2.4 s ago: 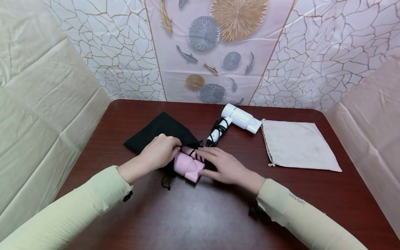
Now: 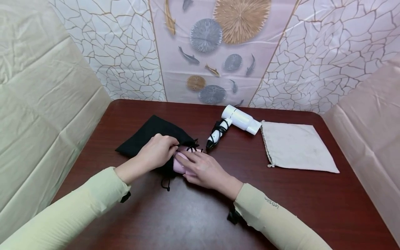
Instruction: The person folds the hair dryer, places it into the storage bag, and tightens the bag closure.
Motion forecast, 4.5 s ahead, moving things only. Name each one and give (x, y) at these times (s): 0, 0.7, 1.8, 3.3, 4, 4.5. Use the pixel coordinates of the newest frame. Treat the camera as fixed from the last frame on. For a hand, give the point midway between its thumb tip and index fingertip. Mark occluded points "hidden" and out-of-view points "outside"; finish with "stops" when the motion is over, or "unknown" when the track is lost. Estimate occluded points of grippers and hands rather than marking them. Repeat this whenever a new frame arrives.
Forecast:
left hand: (181, 147) (180, 145) (172, 160) (176, 154) (173, 156) (177, 156)
right hand: (185, 164) (184, 160) (183, 161) (185, 152) (194, 154) (194, 144)

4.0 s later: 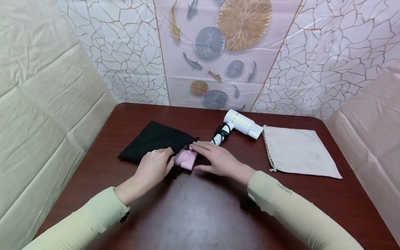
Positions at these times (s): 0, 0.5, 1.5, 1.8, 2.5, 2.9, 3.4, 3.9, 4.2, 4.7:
pink hair dryer: (186, 157) (187, 157) (183, 157) (183, 157) (182, 158) (180, 158) (178, 158) stops
right hand: (197, 156) (197, 147) (197, 147) (200, 146) (197, 150) (198, 152) (197, 148) (195, 148) (195, 149) (191, 150)

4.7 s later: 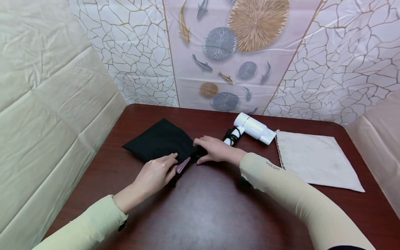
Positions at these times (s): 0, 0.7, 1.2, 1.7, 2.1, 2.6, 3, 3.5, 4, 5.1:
pink hair dryer: (184, 164) (183, 165) (183, 165) (185, 162) hidden hidden hidden (180, 144) (181, 136) (187, 139)
black drawstring bag: (161, 143) (163, 144) (165, 145) (167, 143) (173, 138) (177, 141) (177, 141) (179, 135) (181, 133) (186, 137)
left hand: (181, 164) (177, 161) (183, 168) (181, 164) (173, 158) (168, 166) (161, 168) (155, 144) (155, 132) (155, 137)
right hand: (199, 154) (203, 146) (208, 152) (207, 149) (209, 151) (212, 160) (213, 158) (213, 140) (212, 132) (227, 141)

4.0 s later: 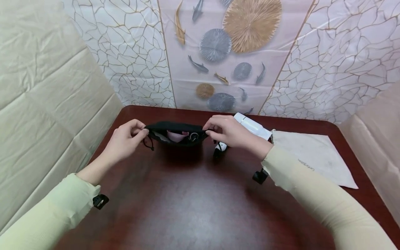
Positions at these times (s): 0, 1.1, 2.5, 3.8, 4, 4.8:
black drawstring bag: (177, 133) (183, 137) (179, 147) (176, 152) stops
left hand: (152, 132) (152, 137) (125, 142) (155, 136) (158, 136) (197, 136)
right hand: (209, 132) (224, 140) (255, 157) (209, 166) (216, 165) (243, 161)

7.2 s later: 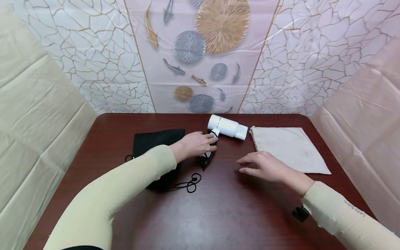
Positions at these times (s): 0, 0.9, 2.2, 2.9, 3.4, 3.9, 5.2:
white hair dryer with black cord: (217, 133) (211, 155) (212, 158) (213, 158) (216, 164) (219, 172) (217, 172)
left hand: (214, 148) (228, 178) (207, 151) (209, 155) (212, 163) (216, 170) (211, 171)
right hand: (242, 165) (246, 163) (248, 163) (248, 163) (246, 162) (251, 153) (261, 151)

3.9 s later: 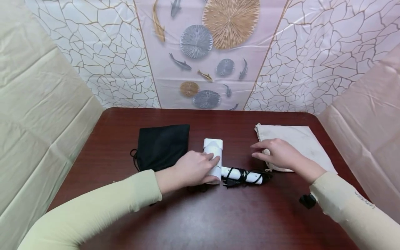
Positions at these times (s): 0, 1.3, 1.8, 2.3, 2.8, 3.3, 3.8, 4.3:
right hand: (256, 151) (267, 149) (263, 148) (252, 158) (252, 161) stops

